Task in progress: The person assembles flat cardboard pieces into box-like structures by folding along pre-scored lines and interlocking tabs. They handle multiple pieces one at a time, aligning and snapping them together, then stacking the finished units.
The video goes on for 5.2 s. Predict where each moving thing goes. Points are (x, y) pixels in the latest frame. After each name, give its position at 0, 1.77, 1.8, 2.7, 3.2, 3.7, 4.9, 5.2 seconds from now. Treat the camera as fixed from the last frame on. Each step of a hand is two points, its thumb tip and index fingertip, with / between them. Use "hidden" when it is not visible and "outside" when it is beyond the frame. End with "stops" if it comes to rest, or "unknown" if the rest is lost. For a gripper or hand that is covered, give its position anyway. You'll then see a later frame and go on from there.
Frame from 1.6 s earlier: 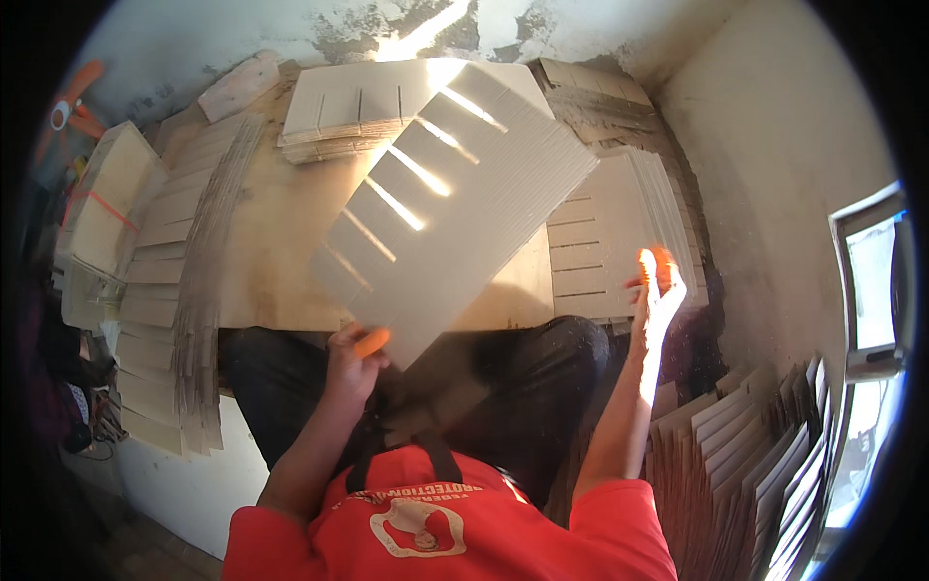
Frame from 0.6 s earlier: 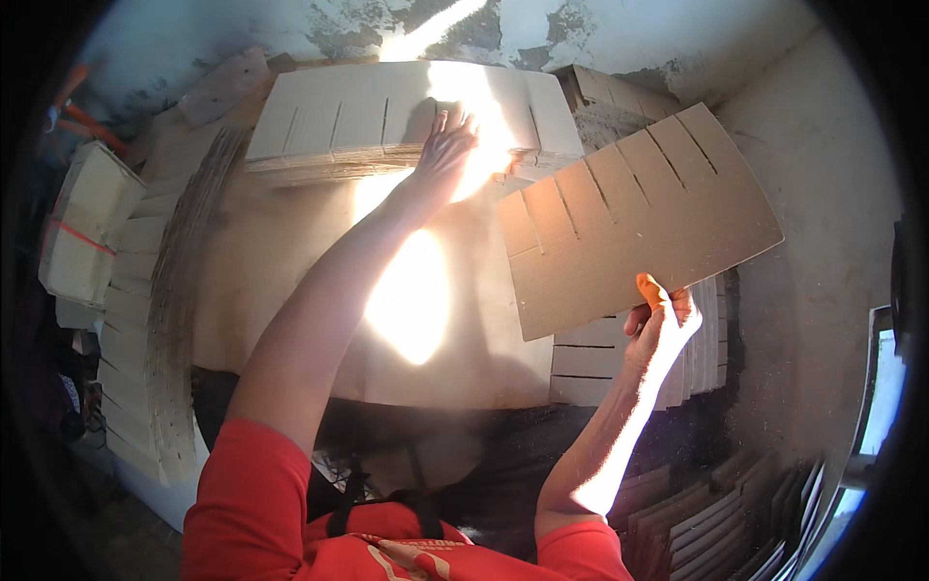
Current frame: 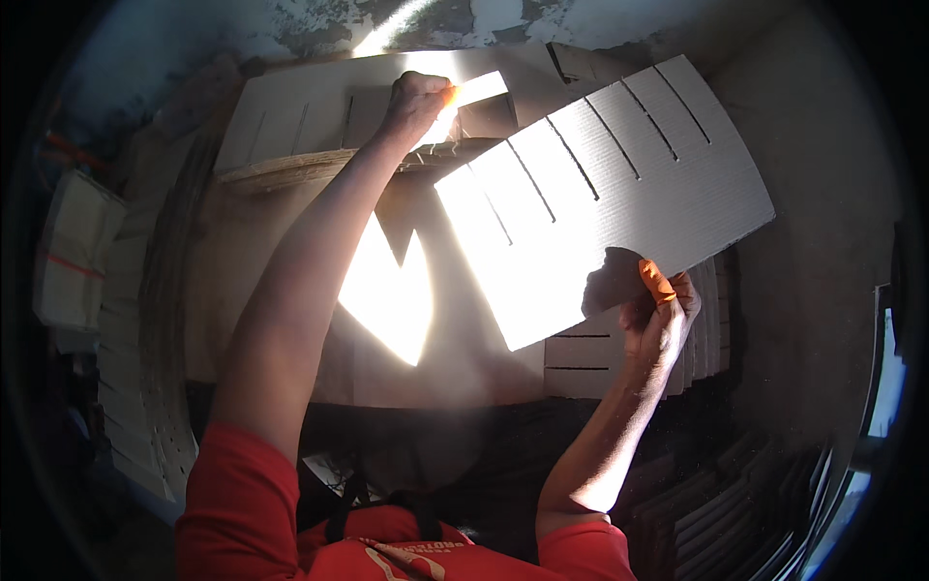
short slotted cardboard divider: (607, 203) (650, 160) (647, 163) (646, 197) (644, 187) (662, 177) (655, 188) (656, 184)
long slotted cardboard sheet: (380, 105) (304, 269) (302, 279) (419, 292) (402, 277) (403, 309) hidden hidden
long slotted cardboard sheet: hidden (364, 93) (364, 93) (395, 101) (376, 103) (371, 151) (467, 284) (461, 283)
long slotted cardboard sheet: hidden hidden hidden hidden hidden (388, 62) (410, 111) (408, 109)
left hand: (441, 94)/(436, 99) (488, 288)/(483, 289) (490, 299)/(487, 298) (480, 143)/(481, 125) (476, 139)/(484, 104) (491, 207)/(497, 193) (497, 124)/(495, 124) (502, 110)/(500, 106)
right hand: (659, 263)/(646, 259) (647, 245)/(637, 242) (645, 247)/(639, 243) (623, 276)/(618, 274) (631, 264)/(632, 255) (632, 261)/(625, 256) (624, 274)/(615, 265) (622, 267)/(614, 260)

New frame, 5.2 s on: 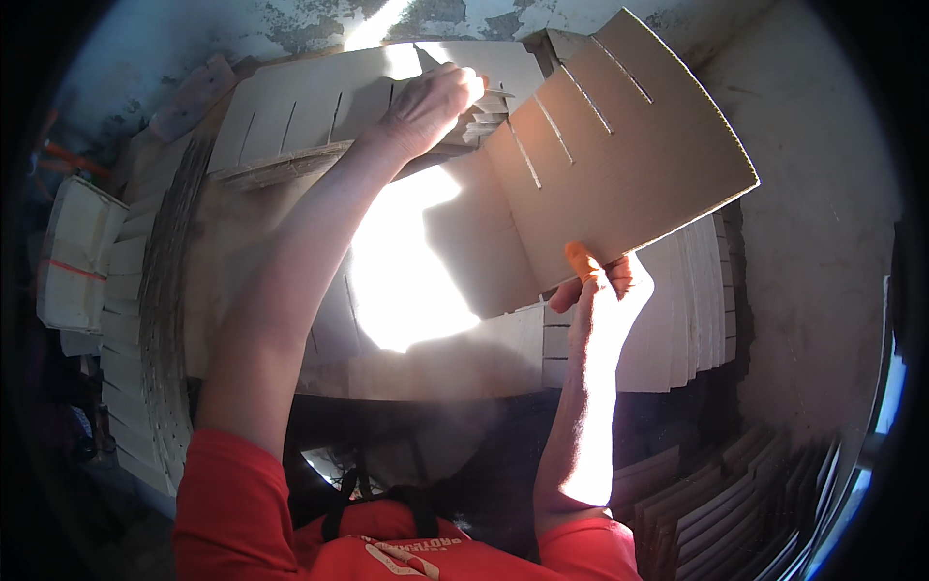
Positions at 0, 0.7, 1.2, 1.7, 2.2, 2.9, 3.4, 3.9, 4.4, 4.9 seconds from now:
long slotted cardboard sheet: (404, 264) (397, 317) hidden hidden hidden hidden hidden hidden hidden hidden
long slotted cardboard sheet: (370, 105) (349, 174) (355, 269) (423, 257) (417, 260) (400, 299) hidden hidden hidden hidden
long slotted cardboard sheet: hidden (374, 61) (374, 61) (380, 102) (374, 101) (360, 148) (358, 213) (387, 250) (404, 251) (411, 252)
long slotted cardboard sheet: hidden hidden hidden hidden hidden hidden (372, 78) (355, 102) (356, 103) (364, 87)
left hand: (468, 97)/(466, 93) (492, 219)/(490, 218) (528, 286)/(520, 255) (457, 118)/(455, 114) (465, 93)/(458, 84) (469, 177)/(474, 181) (506, 277)/(503, 264) (434, 123)/(427, 113) (438, 83)/(429, 86) (460, 73)/(470, 66)
right hand: (583, 246)/(575, 239) (576, 238)/(571, 238) (587, 241)/(586, 248) (583, 244)/(581, 254) (572, 238)/(572, 251) (566, 236)/(572, 246) (591, 251)/(592, 249) (598, 248)/(599, 243) (600, 258)/(590, 256) (584, 257)/(585, 260)

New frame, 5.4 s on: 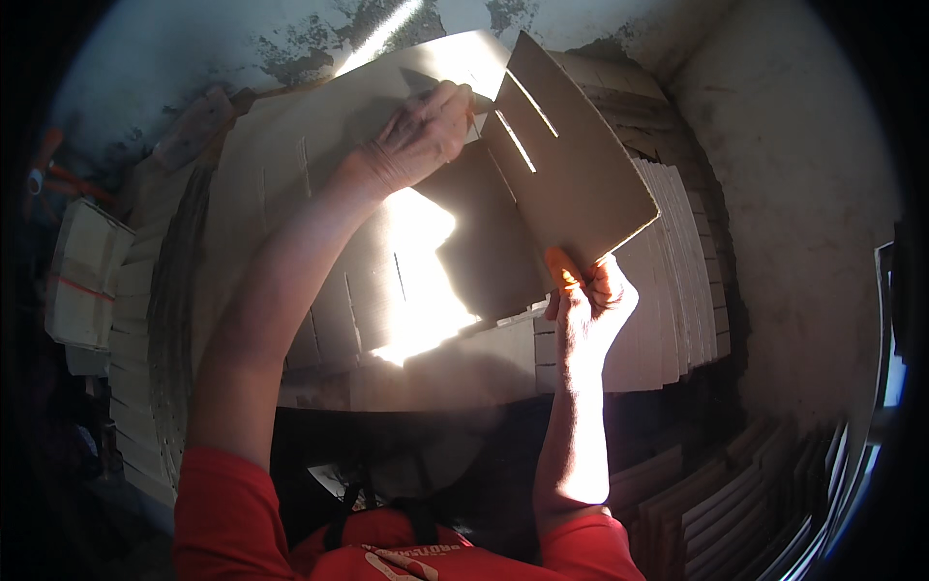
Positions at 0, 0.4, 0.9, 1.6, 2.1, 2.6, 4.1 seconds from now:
short slotted cardboard divider: (566, 157) (570, 162) (586, 163) (588, 163) (577, 160) (572, 162) (435, 296)
long slotted cardboard sheet: (389, 269) (389, 293) hidden hidden hidden hidden (228, 365)
long slotted cardboard sheet: (345, 131) (344, 161) (388, 245) (403, 250) (409, 247) (408, 262) (218, 421)
long slotted cardboard sheet: hidden hidden (330, 136) (351, 136) (354, 93) (372, 102) (234, 459)
left hand: (452, 121)/(454, 120) (477, 198)/(467, 200) (447, 120)/(430, 98) (413, 143)/(416, 137) (438, 76)/(446, 65) (452, 99)/(468, 80) (209, 396)/(148, 366)
right hand: (560, 261)/(561, 259) (576, 245)/(580, 247) (590, 254)/(592, 257) (590, 253)/(591, 265) (579, 257)/(577, 259) (567, 261)/(577, 273) (426, 264)/(461, 180)

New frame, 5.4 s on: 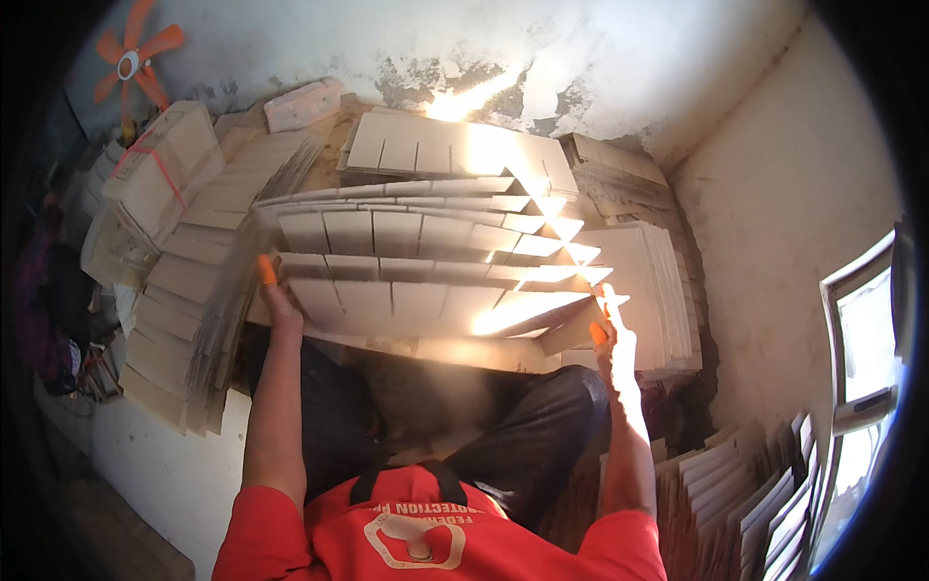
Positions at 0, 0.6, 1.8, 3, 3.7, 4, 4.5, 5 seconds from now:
short slotted cardboard divider: (559, 254) (542, 239) (533, 219) (539, 275) (551, 273) (569, 282) (591, 284) (572, 348)
long slotted cardboard sheet: (406, 187) (401, 201) (404, 166) (392, 170) (401, 169) (403, 168) (426, 173) (404, 169)
long slotted cardboard sheet: (406, 202) (404, 221) (402, 194) (390, 204) (409, 203) (400, 196) (424, 196) (402, 193)
long slotted cardboard sheet: (406, 212) (406, 232) (409, 235) (404, 235) (420, 229) (406, 213) (422, 220) (402, 218)
long slotted cardboard sheet: (406, 234) (402, 252) (408, 261) (401, 253) (412, 256) (402, 247) (424, 248) (404, 245)
long slotted cardboard sheet: (409, 270) (401, 287) (404, 287) (390, 275) (411, 278) (402, 275) (425, 276) (408, 275)
long slotted cardboard sheet: (414, 308) (401, 329) (407, 325) (393, 314) (408, 318) (407, 315) (428, 314) (401, 314)
left hand: (257, 262)/(273, 254) (258, 255)/(276, 252) (262, 226)/(268, 220) (278, 258)/(287, 242) (390, 238)/(392, 229) (355, 251)/(347, 236) (292, 249)/(294, 235) (326, 382)/(309, 344)
right hand: (593, 326)/(599, 315) (587, 348)/(606, 320) (579, 348)/(590, 345) (570, 341)/(575, 346) (572, 346)/(574, 344) (571, 346)/(573, 346) (591, 353)/(596, 342) (636, 336)/(668, 315)

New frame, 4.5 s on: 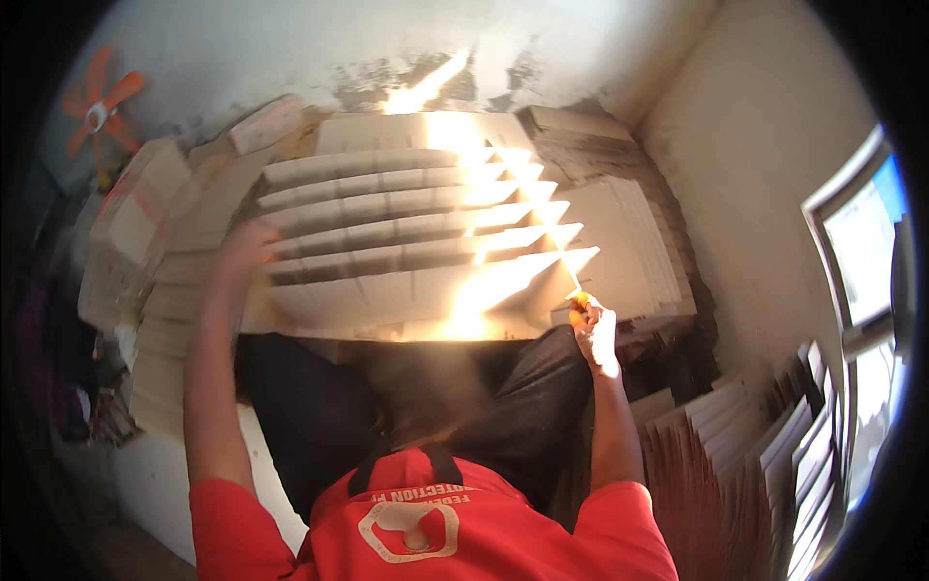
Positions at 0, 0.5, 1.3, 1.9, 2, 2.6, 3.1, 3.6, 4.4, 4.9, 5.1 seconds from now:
short slotted cardboard divider: (534, 225) (529, 287) stops
long slotted cardboard sheet: (383, 206) (364, 205) stops
long slotted cardboard sheet: (404, 295) (378, 299) (378, 299) (387, 293) (385, 296) (396, 298) stops
short slotted cardboard divider: (610, 247) (610, 247) (670, 176) (546, 165) (541, 165) (537, 156) (527, 165) (519, 170) (486, 188) (493, 189) (501, 189)
left hand: (272, 258)/(271, 245) (321, 378)/(299, 344) (373, 372)/(365, 344) (478, 277)/(472, 253) (488, 268)/(482, 254) (482, 271)/(477, 269) stops
right hand: (575, 311)/(577, 299) (621, 289)/(649, 263) (718, 229)/(725, 193) (633, 198)/(633, 147) (624, 198)/(625, 149) (614, 187)/(616, 140) (611, 193)/(608, 150) (597, 194)/(592, 151) (547, 235)/(536, 181) (547, 242)/(534, 181) (552, 242)/(547, 192)

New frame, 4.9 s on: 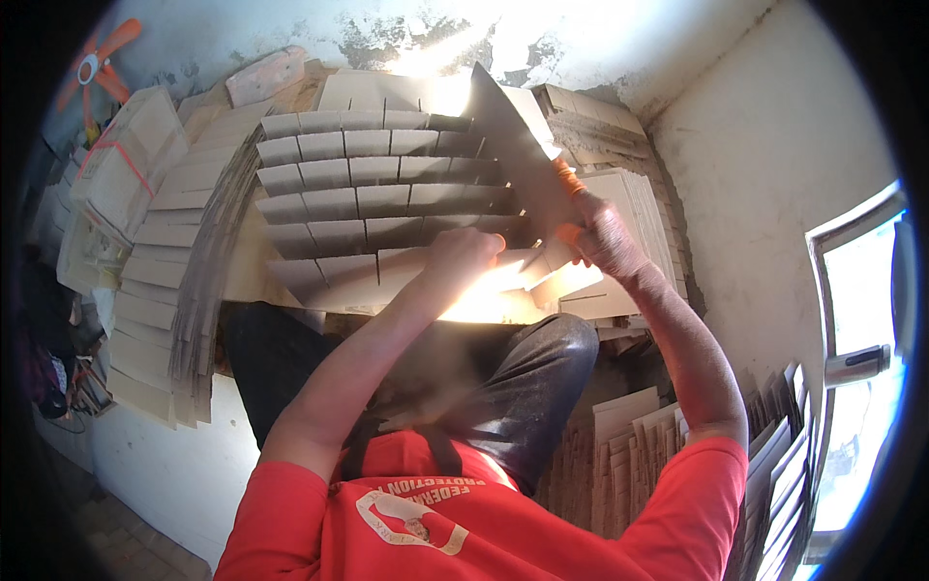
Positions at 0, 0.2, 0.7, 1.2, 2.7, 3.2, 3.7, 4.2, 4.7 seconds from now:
long slotted cardboard sheet: (374, 121) (374, 121) (374, 121) (374, 121) (374, 121) (374, 121) (374, 121) (366, 133) (353, 148)
long slotted cardboard sheet: (382, 200) (382, 200) (382, 200) (382, 200) (390, 194) (391, 194) (421, 181) stops
long slotted cardboard sheet: (399, 273) (399, 272) (397, 266) (402, 261) (431, 242) stops
short slotted cardboard divider: (527, 171) (532, 173) (527, 183) (528, 185) (533, 193) (531, 190) (521, 185) (521, 192) (504, 187)
left hand: (493, 258)/(485, 256) (495, 257)/(488, 253) (496, 258)/(479, 255) (485, 248)/(483, 250) (486, 217)/(476, 212) (483, 219)/(478, 220) (469, 136)/(461, 126) (423, 133)/(433, 128) (413, 144)/(418, 135)
right hand: (567, 233)/(561, 167) (571, 232)/(571, 180) (548, 278)/(551, 275) (524, 281)/(533, 283) (561, 204)/(566, 176) (564, 193)/(558, 173) (539, 171)/(548, 130) (539, 195)/(528, 149) (527, 186)/(507, 153)

